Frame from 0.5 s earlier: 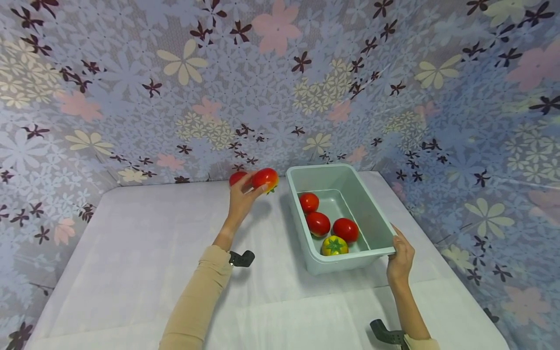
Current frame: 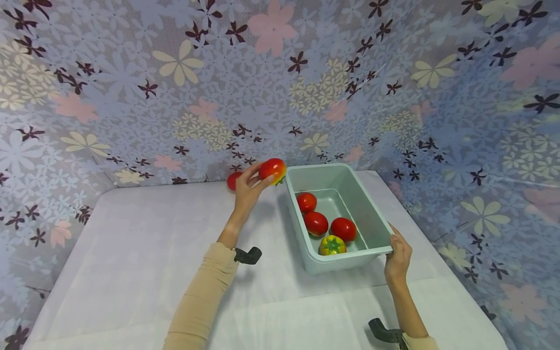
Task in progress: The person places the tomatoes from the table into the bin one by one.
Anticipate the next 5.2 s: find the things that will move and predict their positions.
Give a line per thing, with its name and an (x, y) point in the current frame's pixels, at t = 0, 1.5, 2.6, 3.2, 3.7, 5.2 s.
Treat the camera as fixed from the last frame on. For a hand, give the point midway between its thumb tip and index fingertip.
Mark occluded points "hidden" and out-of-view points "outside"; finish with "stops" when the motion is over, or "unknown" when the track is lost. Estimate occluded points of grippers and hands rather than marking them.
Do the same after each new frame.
red tomato with yellow top: (272, 171) (315, 189) (308, 212) stops
left hand: (275, 170) (320, 188) (292, 179) (253, 182) (243, 183) (245, 181)

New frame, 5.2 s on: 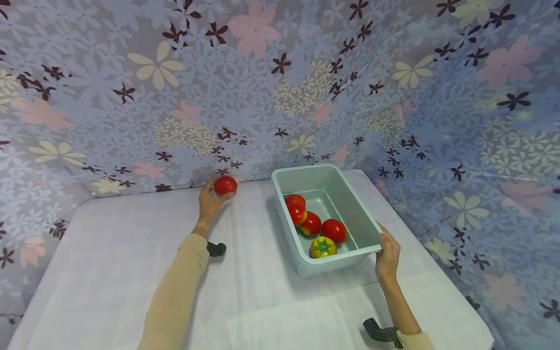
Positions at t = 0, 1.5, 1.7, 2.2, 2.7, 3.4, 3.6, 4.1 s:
red tomato: (226, 186) (220, 184) (222, 183) (233, 183) (253, 182) (273, 181) (278, 183) (294, 192)
left hand: (232, 185) (226, 182) (228, 181) (238, 181) (255, 181) (274, 180) (278, 182) (294, 191)

